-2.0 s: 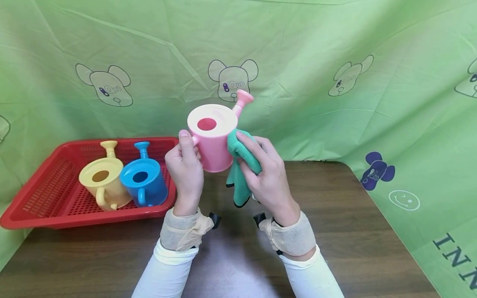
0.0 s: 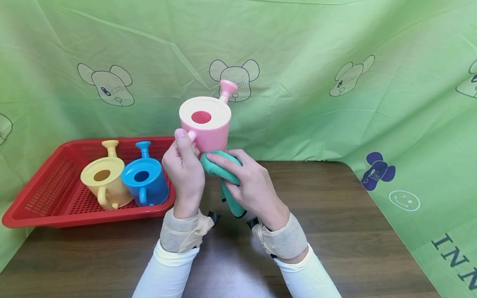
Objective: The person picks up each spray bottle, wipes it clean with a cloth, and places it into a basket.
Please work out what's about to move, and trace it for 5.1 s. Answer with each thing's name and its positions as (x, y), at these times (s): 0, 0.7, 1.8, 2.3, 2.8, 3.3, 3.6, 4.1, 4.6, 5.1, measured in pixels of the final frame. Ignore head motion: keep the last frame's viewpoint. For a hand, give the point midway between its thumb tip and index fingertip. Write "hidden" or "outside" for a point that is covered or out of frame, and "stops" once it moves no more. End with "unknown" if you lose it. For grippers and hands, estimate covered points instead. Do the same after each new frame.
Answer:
pink watering can: (207, 127) (199, 126) (198, 130) (205, 135) (202, 134) (200, 135) (200, 135) (204, 138) (210, 141) (213, 144)
green cloth: (226, 175) (224, 179) (232, 172) (237, 168) (239, 167) (240, 168) (240, 167) (243, 165) (249, 160) (256, 156)
left hand: (195, 142) (182, 139) (176, 140) (181, 141) (176, 141) (175, 143) (173, 144) (177, 145) (182, 145) (184, 146)
right hand: (220, 166) (217, 171) (228, 162) (234, 156) (237, 154) (240, 151) (240, 150) (244, 147) (253, 141) (263, 136)

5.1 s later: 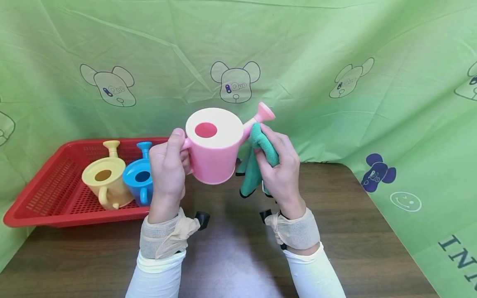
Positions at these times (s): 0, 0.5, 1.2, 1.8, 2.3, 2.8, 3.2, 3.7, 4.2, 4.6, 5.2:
pink watering can: (215, 145) (216, 146) (214, 146) (211, 146) (200, 153) (191, 151) (189, 150) (193, 156) (194, 156) (195, 157) (198, 160)
green cloth: (256, 156) (263, 152) (269, 148) (274, 147) (271, 151) (269, 153) (266, 155) (270, 152) (269, 157) (267, 160) (259, 162)
left hand: (185, 146) (187, 147) (186, 147) (184, 151) (171, 155) (157, 153) (155, 155) (157, 157) (157, 157) (159, 155) (162, 153)
right hand: (264, 137) (272, 134) (281, 130) (283, 130) (277, 136) (273, 138) (272, 141) (276, 138) (275, 138) (274, 137) (264, 145)

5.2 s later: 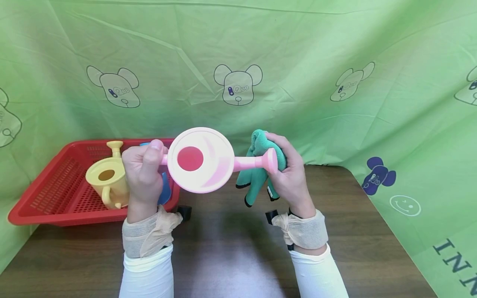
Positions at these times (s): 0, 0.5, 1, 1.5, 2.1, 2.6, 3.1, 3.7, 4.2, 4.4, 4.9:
pink watering can: (201, 160) (202, 161) (211, 162) (209, 160) (200, 155) (195, 148) (193, 141) (197, 136) (202, 138) stops
green cloth: (261, 162) (252, 164) (249, 165) (251, 165) (251, 162) (247, 165) (245, 166) (247, 165) (250, 165) (251, 165) (254, 158)
left hand: (167, 153) (168, 153) (177, 153) (175, 146) (161, 145) (154, 145) (153, 145) (163, 147) (184, 149) (186, 150) (188, 149)
right hand: (265, 146) (255, 153) (246, 156) (249, 154) (255, 152) (250, 153) (245, 156) (250, 153) (253, 157) (253, 159) (259, 146)

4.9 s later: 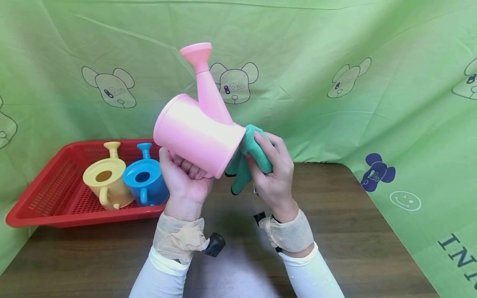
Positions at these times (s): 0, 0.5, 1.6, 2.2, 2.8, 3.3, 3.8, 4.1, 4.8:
pink watering can: (199, 135) (185, 135) (170, 128) (192, 129) (197, 130) (187, 129) (184, 125) (186, 125) (199, 128)
green cloth: (250, 156) (240, 163) (224, 176) (239, 165) (247, 158) (238, 164) (232, 172) (235, 168) (239, 164)
left hand: (183, 148) (172, 144) (158, 152) (175, 148) (180, 146) (171, 147) (166, 147) (161, 147) (177, 147)
right hand: (254, 143) (241, 149) (223, 170) (238, 156) (249, 144) (238, 153) (231, 163) (233, 159) (240, 152)

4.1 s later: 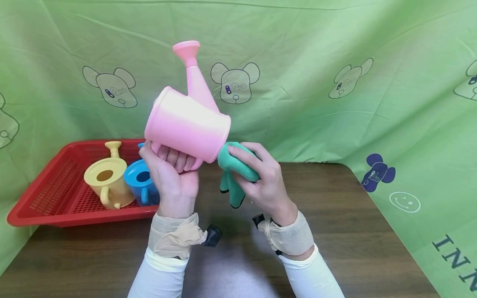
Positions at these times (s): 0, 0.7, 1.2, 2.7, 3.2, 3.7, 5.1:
pink watering can: (188, 125) (201, 129) (204, 134) (213, 155) (220, 165) (219, 163) (208, 160)
green cloth: (236, 169) (240, 164) (244, 162) (255, 160) (252, 160) (252, 161) (237, 170)
left hand: (163, 147) (179, 147) (177, 154) (208, 167) (212, 167) (211, 163) (201, 159)
right hand: (235, 160) (242, 153) (246, 149) (256, 144) (248, 149) (247, 149) (234, 167)

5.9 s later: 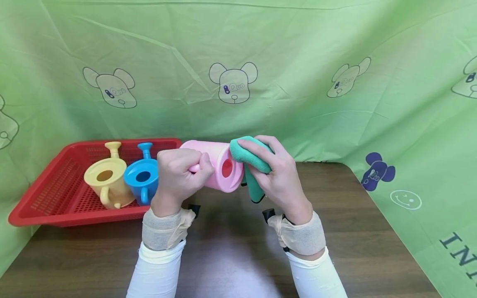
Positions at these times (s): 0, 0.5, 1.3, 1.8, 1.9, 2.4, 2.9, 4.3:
pink watering can: (214, 165) (207, 163) (194, 175) (219, 191) (218, 192) (218, 198) (218, 184) (236, 193)
green cloth: (251, 162) (267, 157) (278, 154) (262, 168) (261, 167) (254, 163) (259, 164) (267, 170)
left hand: (203, 168) (188, 165) (151, 170) (185, 175) (185, 176) (182, 181) (183, 174) (224, 187)
right hand: (247, 153) (267, 144) (280, 144) (259, 168) (256, 167) (251, 162) (257, 164) (271, 170)

